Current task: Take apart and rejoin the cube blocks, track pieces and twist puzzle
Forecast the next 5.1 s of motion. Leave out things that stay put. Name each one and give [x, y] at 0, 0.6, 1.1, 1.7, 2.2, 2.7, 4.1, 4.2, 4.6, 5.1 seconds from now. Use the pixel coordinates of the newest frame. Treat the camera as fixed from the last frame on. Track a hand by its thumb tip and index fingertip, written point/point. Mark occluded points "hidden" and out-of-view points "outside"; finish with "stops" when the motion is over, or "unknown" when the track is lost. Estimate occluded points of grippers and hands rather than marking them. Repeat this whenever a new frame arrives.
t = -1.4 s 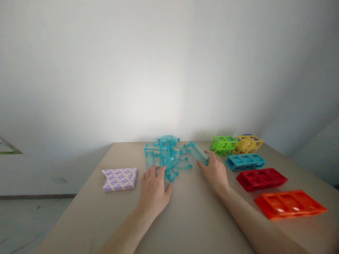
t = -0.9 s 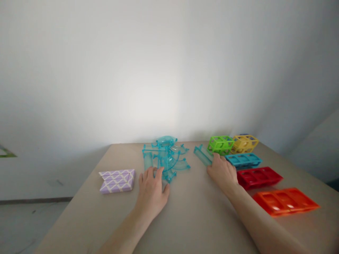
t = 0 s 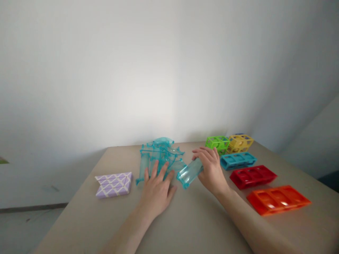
straight clear teal tube: [191, 172] [195, 166] [195, 158] [195, 155] stops
curved clear teal half-tube: hidden hidden hidden hidden hidden [156, 156] [167, 164] [165, 155] [164, 160] [166, 165]
curved clear teal half-tube: hidden hidden hidden hidden [163, 166] [163, 166] [171, 164] [169, 170] [173, 171] [169, 172]
straight clear teal half-tube: [144, 167] [140, 165] [139, 164] [139, 163] [136, 164] stops
left hand: [173, 185]/[174, 171] [165, 180]/[163, 167] [162, 178]/[161, 165] [157, 174]/[156, 163] [153, 169]/[156, 165] [152, 164]/[152, 159] [165, 174]/[165, 164] [160, 170]/[161, 165] [162, 170]/[164, 169] [170, 176]/[166, 179]
right hand: [203, 166]/[194, 160] [197, 174]/[191, 157] [187, 166]/[188, 152] [185, 162]/[187, 150] [182, 165]/[178, 158] [175, 174]/[169, 165] [178, 170]/[180, 171] [179, 170]/[182, 172] [184, 170]/[181, 173] [177, 174]/[175, 171]

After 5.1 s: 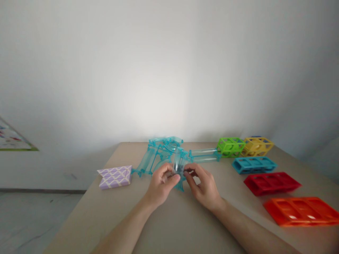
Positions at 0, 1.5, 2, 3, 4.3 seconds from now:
curved clear teal half-tube: [176, 163] [177, 174] [179, 174] [183, 179] [164, 179]
curved clear teal half-tube: [183, 169] [183, 174] [185, 175] [188, 179] [167, 173]
left hand: [180, 175]/[176, 177] [175, 169]/[173, 159] [182, 185]/[180, 167] [187, 192]/[186, 172] [154, 156]/[162, 159]
right hand: [187, 173]/[185, 170] [188, 182]/[186, 174] [186, 184]/[183, 173] [186, 188]/[182, 175] [180, 191]/[178, 182]

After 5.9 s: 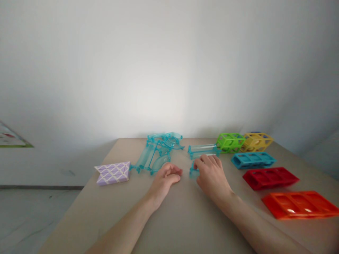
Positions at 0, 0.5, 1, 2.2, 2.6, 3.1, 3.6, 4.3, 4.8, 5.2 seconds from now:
curved clear teal half-tube: [203, 170] [215, 167] [219, 165] [217, 169] stops
curved clear teal half-tube: [204, 166] [216, 163] [220, 161] stops
curved clear teal half-tube: [159, 162] [159, 162] [159, 162] [159, 162] [159, 162] [159, 162] [159, 162] [159, 162] [170, 174] [170, 180]
straight clear teal half-tube: [146, 157] [146, 157] [146, 157] [146, 157] [146, 157] [148, 152] [152, 146] [160, 147] [169, 154] [161, 151]
left hand: [180, 177]/[180, 173] [178, 183]/[182, 175] [177, 185]/[181, 176] [178, 184]/[183, 176] [176, 182]/[180, 176] [151, 161]/[150, 158] [148, 155]/[149, 156] [156, 157]/[155, 160] [167, 165]/[167, 168] [158, 160]/[159, 162]
right hand: [205, 171]/[196, 168] [195, 171]/[188, 162] [203, 168]/[195, 161] [194, 163]/[191, 150] [193, 160]/[190, 152] [182, 174]/[175, 174] [181, 178]/[175, 177] [183, 179]/[173, 167] [175, 183]/[168, 179] [184, 189]/[175, 190]

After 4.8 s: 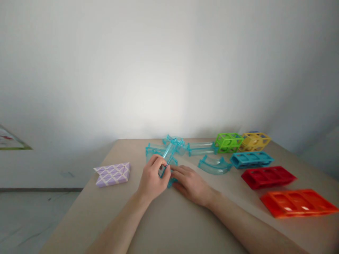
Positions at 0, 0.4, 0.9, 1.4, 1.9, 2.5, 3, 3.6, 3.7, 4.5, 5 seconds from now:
curved clear teal half-tube: [169, 174] [169, 181] [179, 179] [171, 180] [167, 165] [168, 173] [165, 170] [165, 169] [165, 169] [167, 172] [166, 176]
curved clear teal half-tube: hidden hidden hidden hidden hidden [177, 157] [176, 160] [175, 163] [175, 163] [178, 162] [181, 170]
straight clear teal half-tube: [168, 155] [160, 152] [154, 154] [150, 156] [142, 160] stops
left hand: [166, 166]/[166, 169] [157, 161]/[158, 163] [154, 162]/[156, 162] [156, 160]/[159, 158] [168, 163]/[167, 167] [166, 164]/[164, 172] [162, 162]/[164, 169] [164, 160]/[166, 167] [164, 160]/[165, 168] [168, 163]/[168, 171] [168, 162]/[167, 171]
right hand: [175, 183]/[168, 179] [183, 190]/[175, 191] [184, 183]/[187, 180] [176, 175]/[184, 174] [185, 168]/[180, 162] [183, 172]/[174, 167] [184, 171]/[175, 162] [183, 171]/[172, 168] [183, 169]/[172, 167] [183, 170]/[182, 168] [178, 178]/[178, 167]

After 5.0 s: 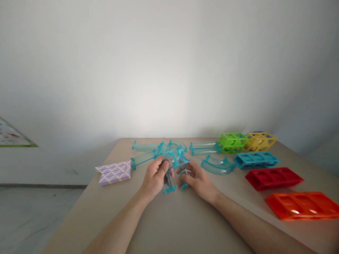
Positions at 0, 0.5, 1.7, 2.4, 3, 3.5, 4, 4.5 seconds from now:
curved clear teal half-tube: [168, 174] [174, 173] [174, 179] stops
curved clear teal half-tube: [183, 169] [182, 174] [178, 175] stops
left hand: [171, 161]/[169, 170] [171, 162]/[171, 159] [169, 158]/[165, 156] [171, 159]/[169, 159] [170, 158]/[171, 164] [172, 159]/[172, 166] [172, 159]/[172, 167] unknown
right hand: [180, 178]/[180, 166] [178, 177]/[179, 165] [185, 183]/[174, 164] [179, 198]/[175, 184] [177, 203]/[175, 175] [177, 206]/[173, 178] stops

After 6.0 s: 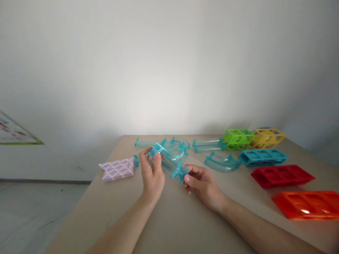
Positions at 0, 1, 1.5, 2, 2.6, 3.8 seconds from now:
curved clear teal half-tube: [167, 164] [177, 155] [175, 156] [178, 160] [176, 166] [175, 180]
curved clear teal half-tube: [171, 158] [181, 150] [180, 151] [182, 157] [182, 164] [175, 170]
left hand: [157, 152]/[154, 150] [175, 161]/[176, 158] [175, 163]/[176, 163] [166, 154]/[163, 151] [171, 158]/[169, 158] [179, 169]/[177, 169]
right hand: [185, 177]/[184, 180] [188, 167]/[194, 171] [186, 171]/[191, 173] [185, 177]/[191, 181] [185, 193]/[186, 194] [192, 166]/[195, 174]

